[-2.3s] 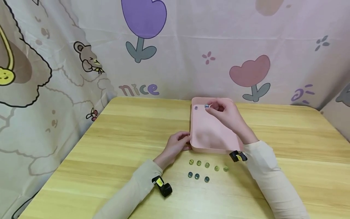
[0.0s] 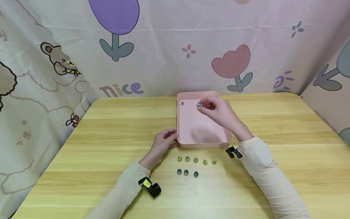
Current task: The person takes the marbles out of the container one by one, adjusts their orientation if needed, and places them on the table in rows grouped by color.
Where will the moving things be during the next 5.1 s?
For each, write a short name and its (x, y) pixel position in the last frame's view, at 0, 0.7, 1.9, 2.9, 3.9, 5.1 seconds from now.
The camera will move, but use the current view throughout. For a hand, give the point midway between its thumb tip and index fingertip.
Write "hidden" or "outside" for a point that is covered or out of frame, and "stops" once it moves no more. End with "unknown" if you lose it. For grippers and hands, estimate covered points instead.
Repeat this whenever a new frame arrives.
blue glass marble: (199, 105) (197, 107) (193, 112) (200, 128) (201, 141) (207, 162)
right hand: (196, 108) (193, 109) (191, 114) (197, 131) (200, 144) (205, 165)

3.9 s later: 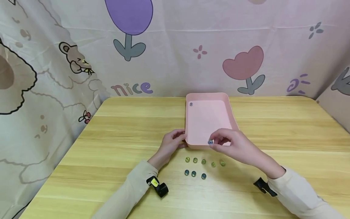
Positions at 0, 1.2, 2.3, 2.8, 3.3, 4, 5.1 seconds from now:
blue glass marble: (211, 142) (216, 163) (215, 179) stops
right hand: (209, 145) (214, 167) (213, 184) (212, 184) (211, 182) (213, 184) (222, 159)

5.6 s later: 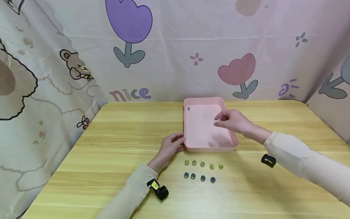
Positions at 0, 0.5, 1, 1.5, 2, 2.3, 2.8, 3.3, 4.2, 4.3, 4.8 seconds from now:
right hand: (212, 123) (199, 106) (198, 100) (191, 104) (187, 107) (186, 108) (188, 111) (190, 114) (192, 102) (192, 102) (195, 106)

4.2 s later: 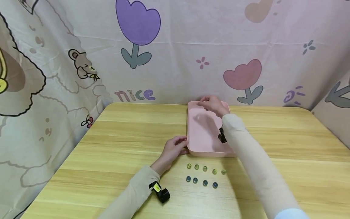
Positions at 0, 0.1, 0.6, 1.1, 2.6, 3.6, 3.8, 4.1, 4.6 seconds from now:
blue glass marble: hidden hidden hidden hidden (224, 111) (225, 131) (225, 134) (227, 139) (226, 146)
right hand: (197, 105) (197, 105) (199, 109) (205, 108) (221, 114) (222, 135) (222, 137) (224, 142) (223, 150)

